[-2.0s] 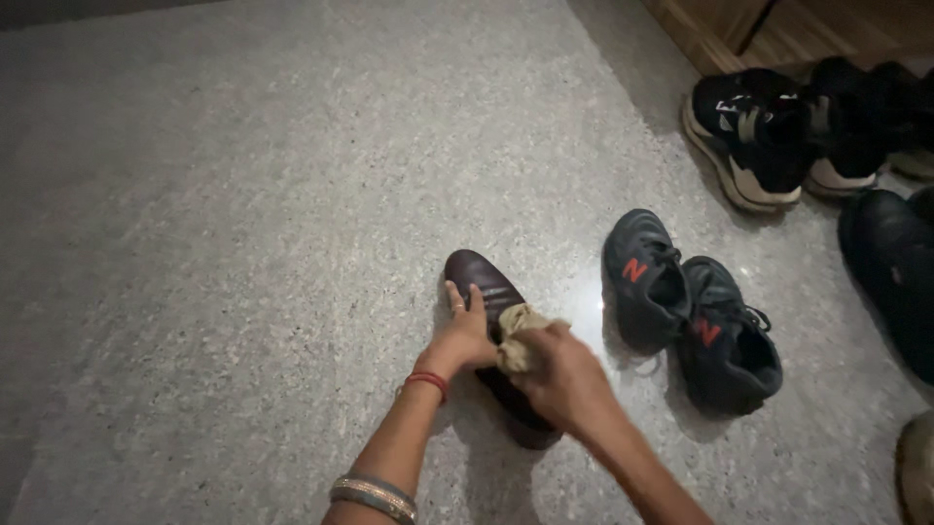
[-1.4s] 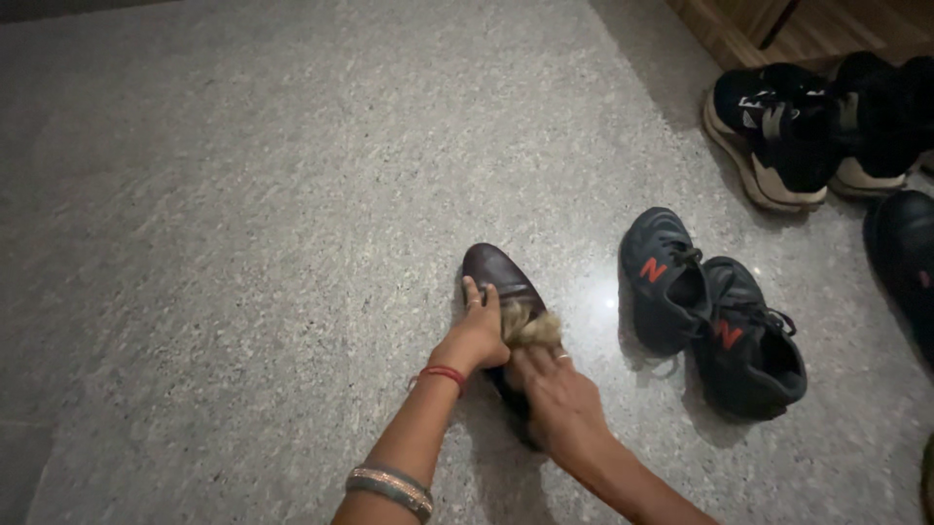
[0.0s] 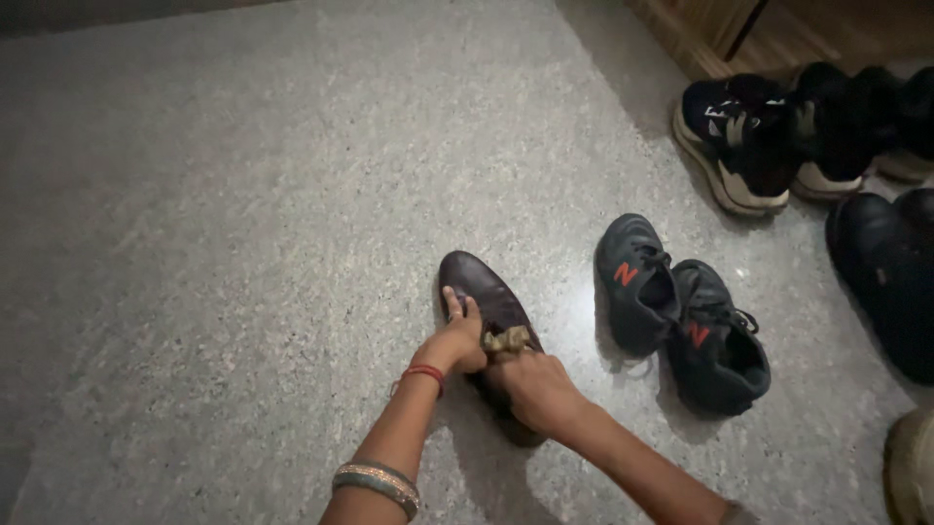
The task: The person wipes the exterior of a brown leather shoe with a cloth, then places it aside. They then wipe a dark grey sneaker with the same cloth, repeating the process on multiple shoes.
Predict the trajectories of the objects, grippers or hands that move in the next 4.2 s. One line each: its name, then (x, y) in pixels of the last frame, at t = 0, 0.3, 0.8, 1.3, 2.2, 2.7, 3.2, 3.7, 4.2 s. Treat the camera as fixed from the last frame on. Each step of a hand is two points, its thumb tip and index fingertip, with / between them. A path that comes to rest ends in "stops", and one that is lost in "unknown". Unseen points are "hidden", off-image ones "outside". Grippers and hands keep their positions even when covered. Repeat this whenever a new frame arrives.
brown leather shoe: (493, 338) (498, 336) (494, 336) (485, 323) (482, 328) (486, 328) (489, 326) (484, 321) (482, 316)
beige cloth: (506, 343) (540, 354) (581, 318) (546, 321) (500, 324) (496, 341) (493, 357) (487, 351) (483, 346)
left hand: (475, 356)/(461, 299) (491, 360)/(464, 289) (475, 320)/(478, 302) (479, 322)/(477, 317) (480, 318)/(477, 315) (477, 320)/(475, 315) (480, 313)/(480, 313) (476, 308)/(474, 308) (472, 307)/(473, 305)
right hand: (517, 386)/(506, 374) (573, 364)/(548, 340) (604, 335)/(587, 293) (486, 339)/(480, 344) (504, 345)/(494, 340) (515, 371)/(489, 353) (513, 371)/(500, 362) (515, 371)/(495, 356) (512, 364)/(491, 347)

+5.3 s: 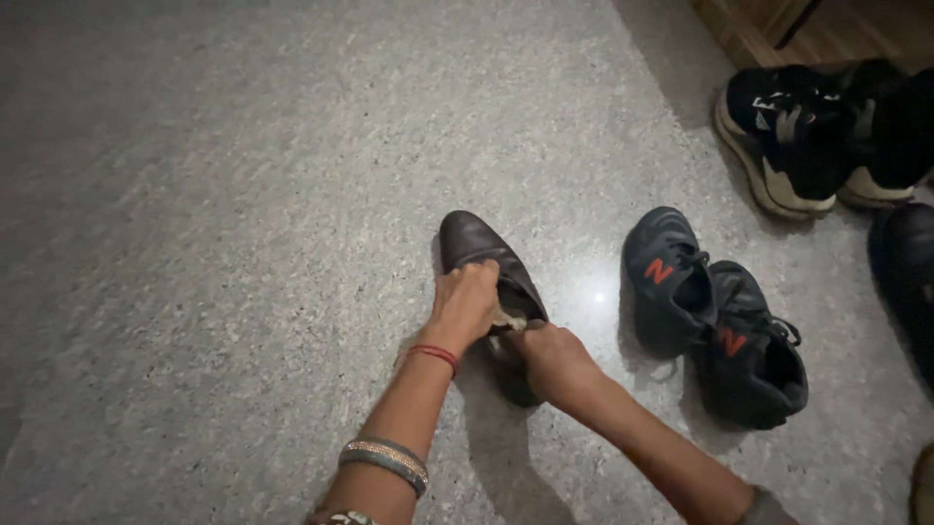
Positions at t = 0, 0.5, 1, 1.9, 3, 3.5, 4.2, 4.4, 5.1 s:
brown leather shoe: (495, 302) (496, 299) (509, 302) (510, 297) (516, 273) (497, 275) (479, 268) (513, 270) (500, 241)
beige cloth: (509, 322) (496, 327) (659, 282) (562, 271) (583, 255) (550, 238) (534, 229) (589, 266) (563, 282)
left hand: (485, 283)/(486, 278) (487, 290)/(486, 279) (535, 291)/(504, 267) (468, 255)/(488, 255) (464, 228)/(477, 230) (454, 233)/(465, 234) (435, 228)/(445, 234) (461, 216)/(473, 226) (547, 306)/(527, 305)
right hand: (531, 359)/(517, 348) (525, 353)/(500, 342) (729, 300)/(681, 275) (573, 270)/(572, 253) (577, 268)/(581, 244) (550, 257)/(564, 235) (536, 264)/(539, 238) (587, 268)/(594, 246) (566, 265)/(562, 245)

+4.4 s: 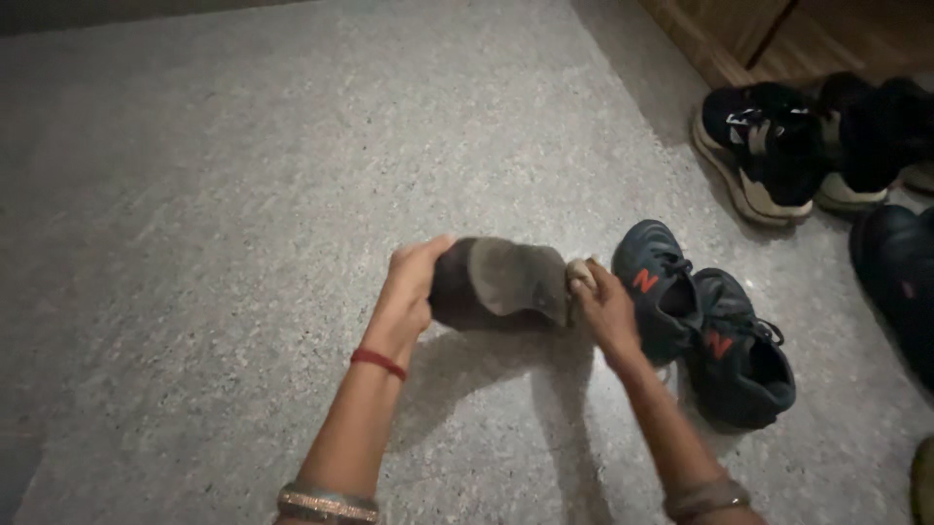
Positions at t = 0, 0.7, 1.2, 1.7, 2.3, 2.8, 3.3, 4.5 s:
brown leather shoe: (501, 284) (490, 258) (503, 252) (477, 102) hidden hidden hidden outside
beige cloth: (581, 277) (558, 294) (593, 293) stops
left hand: (448, 235)/(460, 245) (537, 317)/(518, 317) (483, 289)/(482, 293) (462, 178)/(461, 182) outside outside outside outside
right hand: (574, 278)/(580, 257) (552, 276)/(548, 258) (539, 281)/(533, 276) (522, 120)/(491, 98) (110, 288)/(68, 257) outside outside outside

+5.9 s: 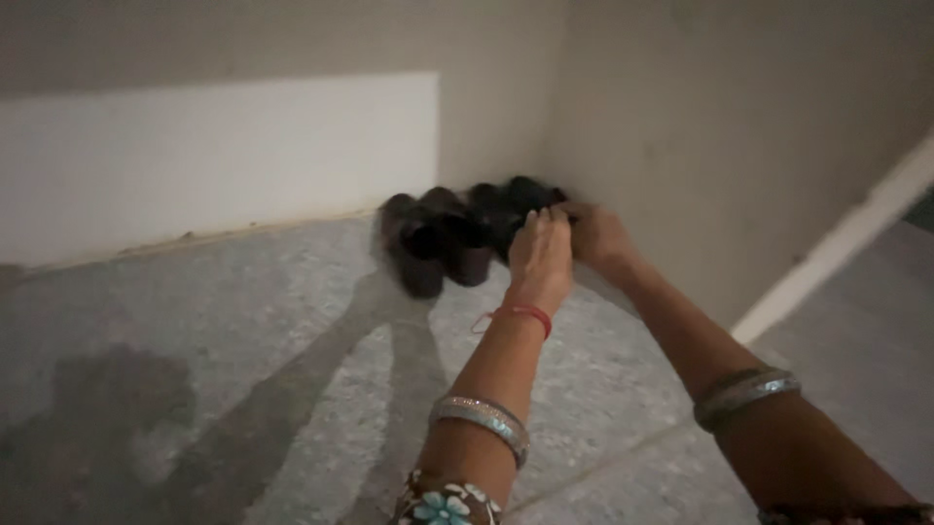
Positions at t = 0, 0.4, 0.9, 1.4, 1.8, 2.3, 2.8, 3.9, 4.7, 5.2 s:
left hand: (553, 250)/(556, 218) (746, 256)/(746, 242) outside outside unknown
right hand: (553, 221)/(555, 203) (760, 244)/(751, 221) outside outside unknown

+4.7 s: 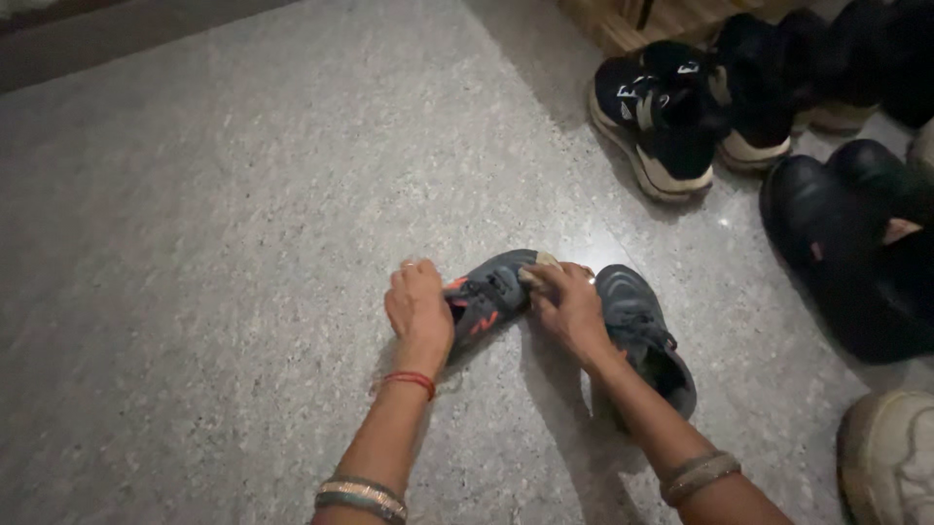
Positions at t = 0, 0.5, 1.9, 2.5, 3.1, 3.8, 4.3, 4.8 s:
beige cloth: (541, 273) (486, 304) (476, 304) (459, 328) (482, 293) (452, 302) (473, 275) (475, 265)
dark grey sneaker with orange N: (483, 299) (480, 293) (466, 300) (470, 303) (463, 300) (459, 299) (455, 297) (449, 301)
left hand: (433, 289)/(429, 275) (472, 294)/(464, 296) (466, 302)/(462, 308) (454, 299)/(454, 307) (451, 293)/(450, 301) (432, 291)/(432, 302) stops
right hand: (537, 300)/(532, 271) (484, 325)/(486, 298) (478, 327)/(488, 301) (472, 365)/(457, 333) (491, 307)/(486, 283) (468, 332)/(460, 303) (482, 296)/(477, 275) (481, 285)/(477, 260)

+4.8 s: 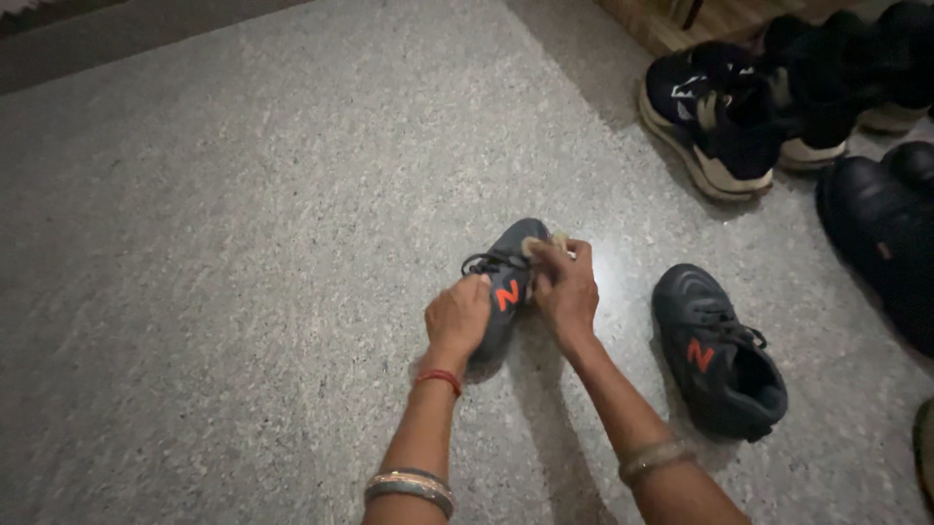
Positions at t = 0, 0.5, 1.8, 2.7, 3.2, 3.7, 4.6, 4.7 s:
beige cloth: (546, 252) (537, 267) (514, 309) (590, 285) (540, 305) (551, 302) (546, 280) (547, 298)
dark grey sneaker with orange N: (502, 290) (502, 294) (516, 289) (504, 319) (488, 317) stops
left hand: (485, 279)/(480, 291) (482, 283)/(482, 293) (487, 284)/(483, 299) (497, 323)/(483, 322) (501, 336)/(497, 284) (514, 339)/(502, 284) (517, 341)/(505, 286) (509, 334)/(506, 278)
right hand: (538, 274)/(534, 249) (536, 280)/(530, 257) (513, 354)/(504, 313) (581, 280)/(603, 261) (531, 334)/(526, 300) (536, 341)/(530, 308) (545, 291)/(537, 270) (533, 329)/(533, 304)

